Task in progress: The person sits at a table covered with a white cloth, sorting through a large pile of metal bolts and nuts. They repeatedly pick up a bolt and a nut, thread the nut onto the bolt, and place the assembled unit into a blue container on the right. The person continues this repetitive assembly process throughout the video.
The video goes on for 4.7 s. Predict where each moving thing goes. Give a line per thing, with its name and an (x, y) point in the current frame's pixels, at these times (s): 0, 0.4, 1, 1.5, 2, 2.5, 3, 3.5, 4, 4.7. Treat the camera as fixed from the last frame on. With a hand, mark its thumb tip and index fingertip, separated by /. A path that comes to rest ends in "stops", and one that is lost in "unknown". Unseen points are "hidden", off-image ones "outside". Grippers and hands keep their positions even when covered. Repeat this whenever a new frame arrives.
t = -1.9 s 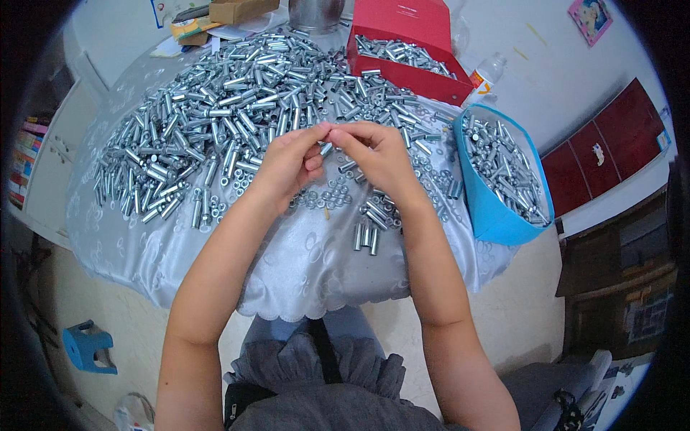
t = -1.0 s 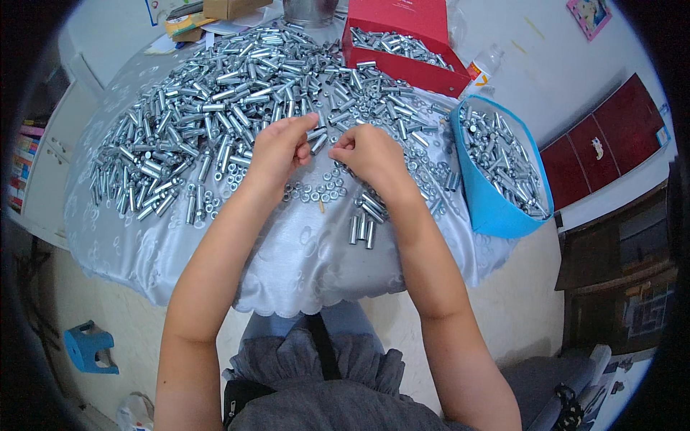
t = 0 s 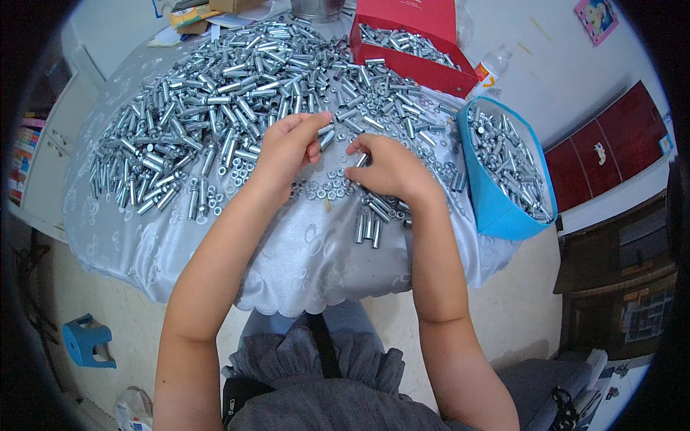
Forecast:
silver sleeved anchor bolt: hidden hidden hidden hidden (326, 137) (322, 139) (304, 119) (307, 124) (313, 124) (314, 129)
left hand: (327, 114)/(323, 129) (329, 115)/(324, 128) (328, 114)/(325, 130) (330, 116)/(330, 133) (332, 118)/(337, 138) (332, 115)/(337, 140) (307, 102)/(325, 113) (313, 107)/(314, 125) (318, 102)/(320, 126) (323, 115)/(327, 124)
right hand: (350, 170)/(355, 156) (346, 162)/(350, 156) (339, 143)/(343, 140) (339, 126)/(339, 124) (343, 126)/(344, 122) (337, 129)/(340, 129) (339, 125)/(340, 126) (343, 153)/(344, 142) (353, 177)/(340, 164) (349, 176)/(339, 164)

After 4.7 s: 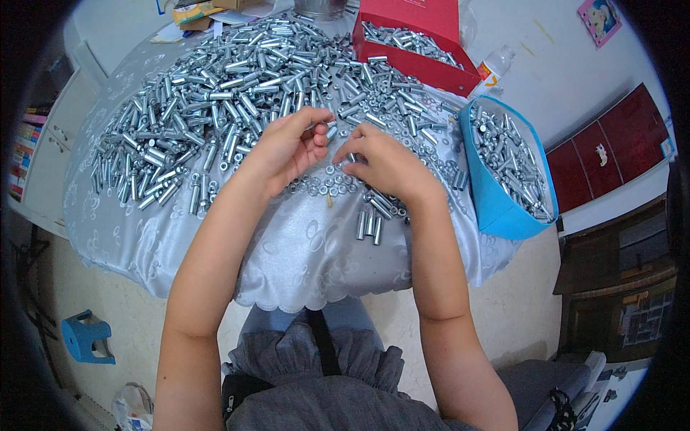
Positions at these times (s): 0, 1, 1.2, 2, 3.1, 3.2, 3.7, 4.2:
right hand: (350, 172)/(341, 161) (342, 133)/(346, 116) (341, 133)/(346, 116) (340, 135)/(343, 118) (346, 147)/(340, 120) (347, 149)/(342, 127) (332, 140)/(332, 116) (337, 140)/(343, 116)

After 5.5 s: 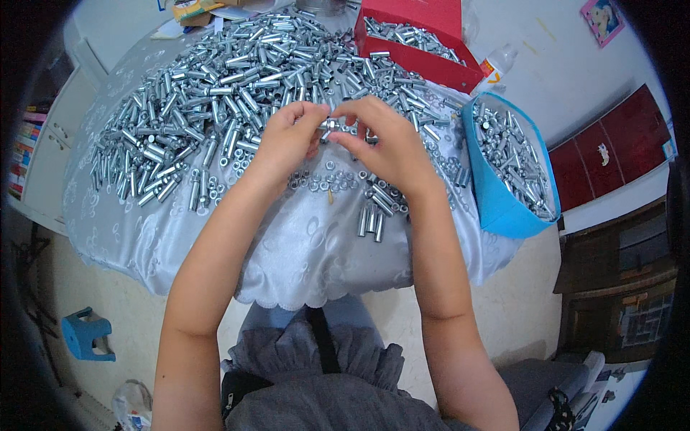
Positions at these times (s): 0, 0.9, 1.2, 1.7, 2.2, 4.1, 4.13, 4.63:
silver sleeved anchor bolt: (326, 125) (332, 124) (233, 83) hidden hidden hidden hidden hidden
small silver hex nut: (335, 125) (353, 122) hidden hidden hidden hidden hidden hidden
left hand: (326, 105)/(328, 120) (351, 122)/(346, 125) (264, 68)/(263, 80) (315, 146)/(302, 136) (312, 137)/(302, 129) (321, 137)/(309, 128) stops
right hand: (338, 134)/(345, 120) (370, 94)/(367, 116) (389, 84)/(381, 107) (379, 94)/(378, 112) (383, 106)/(388, 112) (394, 121)/(409, 109) (394, 121)/(409, 108) (380, 124)/(392, 118)

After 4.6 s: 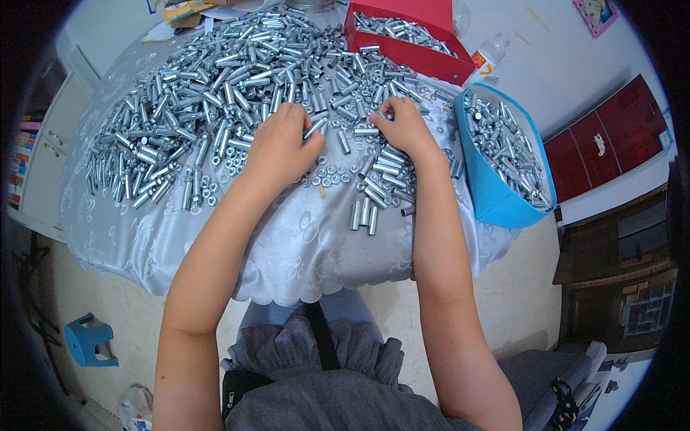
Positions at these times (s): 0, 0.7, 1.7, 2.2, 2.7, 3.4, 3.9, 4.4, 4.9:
right hand: (373, 118)/(385, 112) (380, 116)/(388, 108) (394, 87)/(397, 96) (387, 94)/(399, 87) (399, 99)/(425, 85) (386, 85)/(426, 78) (355, 85)/(394, 58) (354, 80)/(391, 60) (352, 78)/(393, 63)

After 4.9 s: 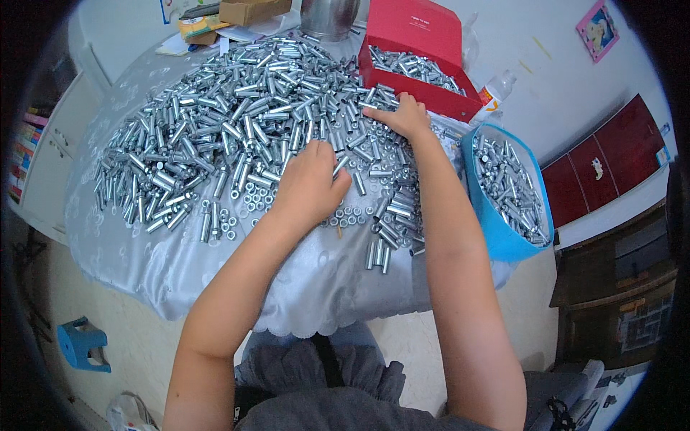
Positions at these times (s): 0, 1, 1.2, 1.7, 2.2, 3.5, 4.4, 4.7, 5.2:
silver metal sleeve: (340, 166) (346, 167) stops
handful of silver sleeves and bolts: hidden (382, 103) (379, 103) (383, 110) (387, 144) (364, 99) (370, 103) (369, 103) (364, 122)
left hand: (341, 170)/(329, 163) (348, 172)/(334, 163) (347, 173)/(334, 163) (348, 173)/(334, 164) (349, 178)/(335, 169) (350, 177)/(340, 171) (352, 177)/(344, 170) (351, 176)/(343, 168) (350, 174)/(339, 165)
right hand: (365, 114)/(403, 99) (367, 118)/(388, 96) (365, 117)/(387, 96) (372, 121)/(386, 101) (376, 151)/(383, 133) (363, 102)/(374, 98) (365, 105)/(381, 95) (364, 110)/(377, 97) (357, 133)/(371, 121)

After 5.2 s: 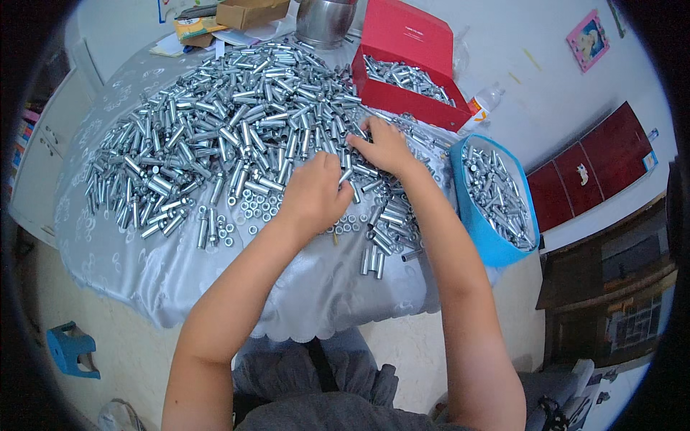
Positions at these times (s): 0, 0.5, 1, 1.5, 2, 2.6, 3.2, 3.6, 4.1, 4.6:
silver metal sleeve: (345, 177) (336, 161) (336, 161) (325, 147) (331, 152) (312, 143) (326, 153) (335, 163) stops
handful of silver sleeves and bolts: (360, 131) (383, 165) (362, 178) (362, 178) hidden hidden hidden hidden hidden hidden
left hand: (346, 182)/(335, 173) (337, 168)/(327, 160) (332, 167)/(329, 156) (324, 154)/(322, 144) (323, 157)/(325, 147) (320, 150)/(314, 134) (336, 160)/(331, 147) (348, 167)/(340, 154) (348, 166)/(342, 148) (345, 165)/(338, 152)
right hand: (351, 142)/(365, 130) (370, 171)/(384, 151) (359, 153)/(362, 141) (363, 148)/(362, 139) (355, 160)/(352, 154) (362, 153)/(359, 144) (358, 155)/(355, 137) (362, 145)/(369, 109) (371, 138)/(368, 108) (366, 140)/(361, 119)

